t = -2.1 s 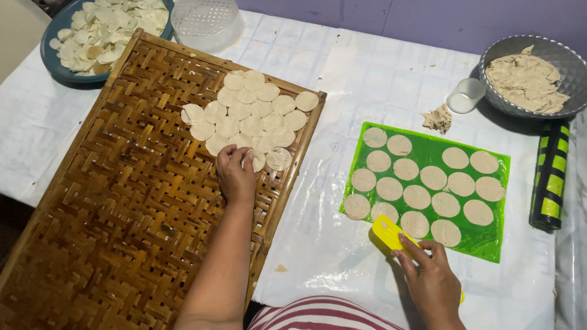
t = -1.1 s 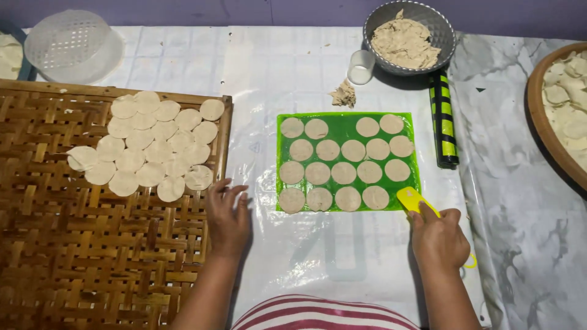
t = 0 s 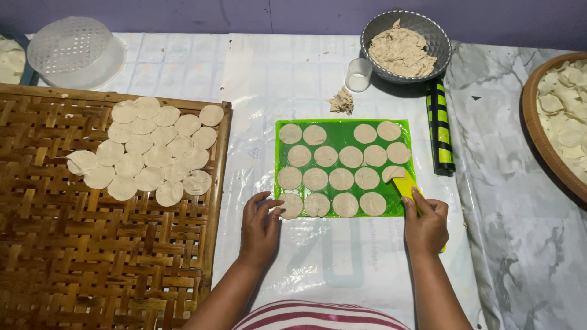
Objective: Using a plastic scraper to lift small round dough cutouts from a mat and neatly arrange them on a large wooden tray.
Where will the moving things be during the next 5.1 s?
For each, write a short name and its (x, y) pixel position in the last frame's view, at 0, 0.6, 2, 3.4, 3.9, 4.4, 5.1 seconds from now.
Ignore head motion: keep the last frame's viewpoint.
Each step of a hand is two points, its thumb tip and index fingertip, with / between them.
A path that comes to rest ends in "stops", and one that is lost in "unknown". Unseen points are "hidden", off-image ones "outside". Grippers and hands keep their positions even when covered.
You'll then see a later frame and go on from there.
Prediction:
round dough cutout: (393, 173) (388, 171) (382, 174) (324, 218) (302, 215) (302, 216) (300, 227)
left hand: (278, 210)/(281, 203) (308, 208)/(311, 200) (318, 225)/(321, 214) (313, 215)/(313, 210) (297, 209)/(297, 204) (296, 212)/(296, 205) (288, 224)/(297, 223)
right hand: (404, 202)/(413, 192) (413, 207)/(422, 194) (384, 168)/(385, 168) (336, 212)/(330, 210) (319, 244)/(311, 228) (303, 241)/(304, 224) (313, 219)/(307, 213)

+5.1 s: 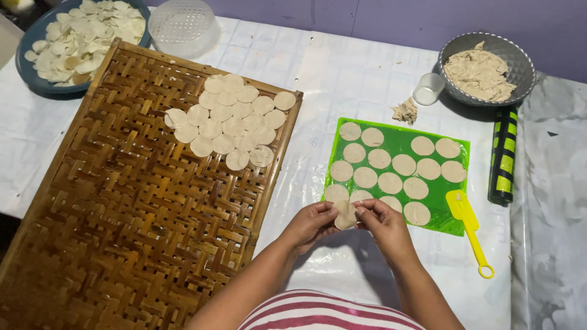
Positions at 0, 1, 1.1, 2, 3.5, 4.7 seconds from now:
yellow plastic scraper: (465, 215) (465, 215) (465, 215) (463, 212) (470, 196) (342, 204)
round dough cutout: (345, 215) (222, 165) (221, 163) stops
round dough cutout: (453, 171) (453, 171) (453, 171) (453, 171) (453, 171) (319, 197)
left hand: (335, 209)/(342, 210) (216, 161)/(213, 160) (214, 160)/(212, 159) (201, 154)/(199, 154) (329, 216)/(331, 213) (312, 194)/(313, 192)
right hand: (360, 209)/(354, 203) (363, 230)/(364, 220) (364, 231)/(363, 221) (470, 242)/(476, 236) (469, 197)/(502, 206) (352, 222)/(338, 204)

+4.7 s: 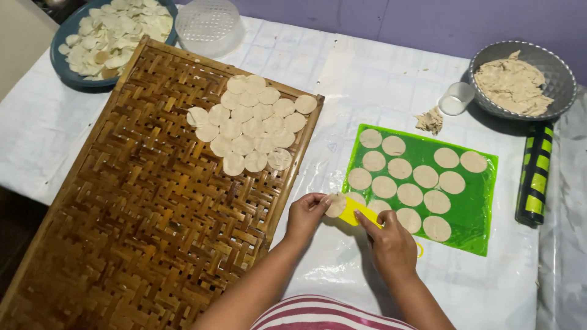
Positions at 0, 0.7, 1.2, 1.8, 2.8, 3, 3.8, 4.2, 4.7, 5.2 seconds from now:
yellow plastic scraper: (360, 215) (378, 223) (380, 223) (475, 219) (472, 202) (473, 198) (345, 211) (361, 217) (365, 220) (382, 212)
round dough cutout: (335, 204) (223, 168) (216, 161) stops
round dough cutout: (451, 182) (451, 182) (451, 182) (451, 182) (451, 182) (455, 179) (322, 201) (236, 176) (208, 151) (199, 148)
left hand: (328, 201)/(329, 199) (217, 167)/(214, 165) (209, 159)/(206, 156) (318, 207)/(319, 193) (327, 216)/(331, 206) (320, 210)/(324, 202) (318, 193)/(318, 191) (240, 174)/(240, 170) (205, 144)/(204, 142) (199, 144)/(185, 137)
right hand: (368, 233)/(355, 214) (395, 244)/(387, 228) (395, 244)/(389, 228) (476, 239)/(478, 230) (474, 219)/(466, 206) (470, 216)/(469, 202) (362, 232)/(348, 214) (381, 240)/(369, 221) (386, 242)/(376, 225) (400, 237)/(392, 220)

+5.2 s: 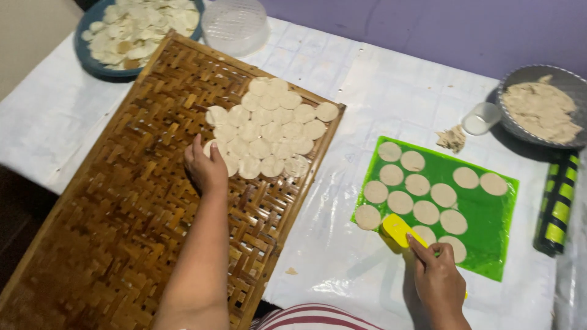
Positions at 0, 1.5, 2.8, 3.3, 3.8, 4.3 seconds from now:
yellow plastic scraper: (403, 233) (509, 191) (392, 222) (398, 224) (406, 222) (483, 209)
round dough cutout: (493, 184) (500, 172) (225, 154) (210, 133) stops
left hand: (214, 146)/(200, 137) (339, 221)/(342, 214) (225, 156)/(226, 151) (203, 127)/(205, 125) (200, 125)/(190, 118) (330, 209)/(335, 196)
right hand: (416, 258)/(409, 240) (507, 209)/(512, 198) (408, 245)/(399, 227) (413, 249)/(406, 229) (419, 245)/(413, 228) (491, 226)/(486, 214)

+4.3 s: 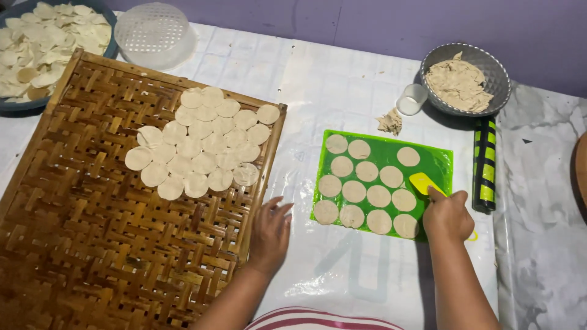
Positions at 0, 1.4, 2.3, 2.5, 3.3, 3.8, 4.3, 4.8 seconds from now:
yellow plastic scraper: (427, 187) (378, 183) (332, 218) (336, 218) (353, 214) (410, 200) (406, 198) (404, 190)
round dough cutout: (408, 156) (363, 167) (174, 194) (151, 185) (130, 179) stops
left hand: (287, 218)/(290, 204) (296, 205)/(305, 199) (173, 196)/(174, 194) (141, 184)/(138, 180) (146, 177)/(117, 173) (300, 226)/(296, 209) (300, 228)/(297, 212) (295, 224)/(294, 210)
right hand: (437, 202)/(431, 192) (391, 200)/(384, 184) (351, 239)/(337, 222) (357, 237)/(343, 221) (369, 235)/(357, 218) (416, 216)/(413, 203) (416, 212)/(406, 199) (407, 207)/(403, 193)

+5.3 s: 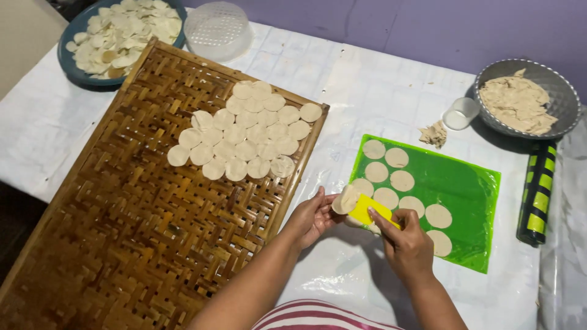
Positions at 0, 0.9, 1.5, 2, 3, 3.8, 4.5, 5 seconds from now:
yellow plastic scraper: (371, 212) (341, 216) (352, 220) (356, 220) (469, 227) (455, 238) (454, 227) (448, 210)
round dough cutout: (346, 200) (281, 190) (178, 147) (173, 137) stops
round dough cutout: (438, 216) (438, 216) (438, 216) (438, 216) (438, 216) (438, 216) (440, 207) (434, 191)
left hand: (321, 189)/(339, 195) (287, 191)/(288, 187) (175, 140)/(176, 137) (166, 130)/(167, 127) (325, 215)/(324, 197) (326, 216)/(323, 199) (320, 208)/(320, 195) (313, 199)/(316, 189)
right hand: (384, 229)/(371, 211) (360, 239)/(345, 220) (368, 239)/(358, 224) (373, 244)/(362, 225) (473, 246)/(472, 234) (464, 260)/(458, 241) (456, 250)/(456, 233) (456, 234)/(452, 213)

